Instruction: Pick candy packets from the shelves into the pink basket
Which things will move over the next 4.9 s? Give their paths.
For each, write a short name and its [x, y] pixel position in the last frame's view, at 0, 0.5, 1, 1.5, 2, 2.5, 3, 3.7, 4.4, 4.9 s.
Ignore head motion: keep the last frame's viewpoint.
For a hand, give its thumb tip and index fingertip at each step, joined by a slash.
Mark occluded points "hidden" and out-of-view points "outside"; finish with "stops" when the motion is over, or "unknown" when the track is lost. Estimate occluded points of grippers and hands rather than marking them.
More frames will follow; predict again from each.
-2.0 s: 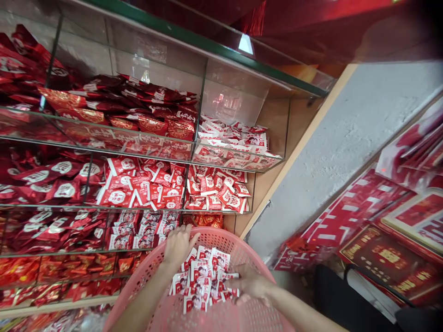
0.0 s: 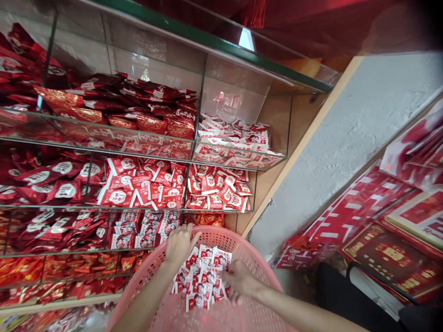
pink plastic basket: [201, 290] [201, 292] [205, 297] stops
right hand: [219, 272]/[221, 285] [176, 305]/[179, 296] [167, 309]/[163, 313] [164, 320]/[163, 304] unknown

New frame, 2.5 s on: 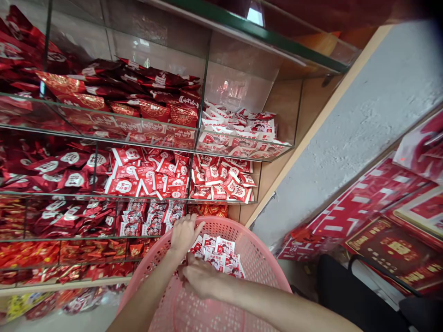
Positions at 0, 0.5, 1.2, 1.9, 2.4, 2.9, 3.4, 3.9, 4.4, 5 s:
right hand: [186, 286]/[182, 283] [182, 275]/[179, 273] [179, 281]/[179, 278] [172, 288]/[174, 285] [179, 273]/[182, 270] [179, 275]/[179, 271] [181, 269]/[178, 265] [180, 272]/[180, 269] [184, 271]/[187, 271] [182, 272]/[184, 270]

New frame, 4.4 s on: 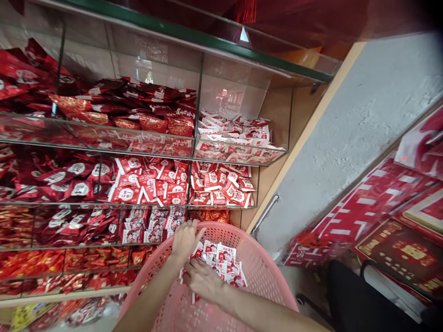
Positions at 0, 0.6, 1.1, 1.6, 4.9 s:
right hand: [186, 279]/[189, 279] [184, 279]/[186, 278] [181, 285]/[184, 281] [182, 277]/[181, 271] [247, 118]/[242, 110]

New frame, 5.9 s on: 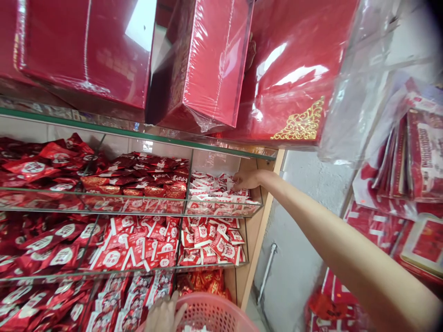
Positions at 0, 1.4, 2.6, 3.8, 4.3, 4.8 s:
pink plastic basket: [204, 317] outside outside outside stops
second bunch of white-and-red candy packets: [233, 184] [240, 214] [199, 328] hidden hidden hidden
right hand: [230, 192]/[234, 185] [240, 225]/[234, 204] outside/[200, 314] outside outside/[195, 320] outside/[191, 321]

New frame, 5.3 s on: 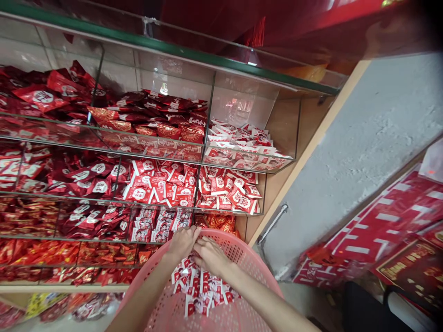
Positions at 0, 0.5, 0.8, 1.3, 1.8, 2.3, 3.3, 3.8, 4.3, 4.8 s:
pink plastic basket: [201, 290] [201, 293] [199, 293] [201, 289] [201, 276] [201, 275] [202, 290] [204, 302] [205, 305] [206, 302]
red candy packet with white ends: hidden hidden hidden hidden hidden [215, 201] [216, 227] [208, 273] [166, 328] [161, 324]
right hand: [193, 259]/[192, 253] [191, 261]/[190, 246] [215, 258]/[216, 251] [209, 285]/[207, 261] [205, 257]/[212, 257] [215, 198]/[216, 196] [228, 220]/[228, 226] [206, 254]/[210, 259] [162, 307]/[162, 311] [160, 324]/[165, 306]

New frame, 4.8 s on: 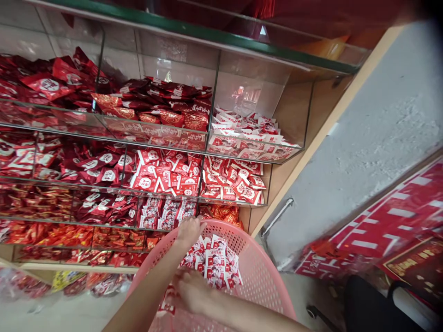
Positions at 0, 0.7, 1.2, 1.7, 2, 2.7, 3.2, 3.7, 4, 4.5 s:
pink plastic basket: [210, 284] [207, 272] [207, 267] [203, 267] [204, 268] [204, 269] [205, 270] [205, 276] [206, 283] [209, 285]
red candy packet with white ends: [168, 301] [169, 293] [172, 286] stops
red candy packet with white ends: hidden hidden hidden [250, 194] [250, 194] [255, 196] [258, 197] [245, 204] [202, 248] [186, 296]
right hand: [167, 300]/[171, 286] [170, 291]/[170, 278] [188, 268]/[190, 270] [255, 202]/[256, 209] [255, 200]/[253, 207] [265, 202]/[262, 205] [265, 202]/[263, 209] [258, 210]/[254, 219] [212, 244]/[215, 249] [196, 296]/[199, 296]

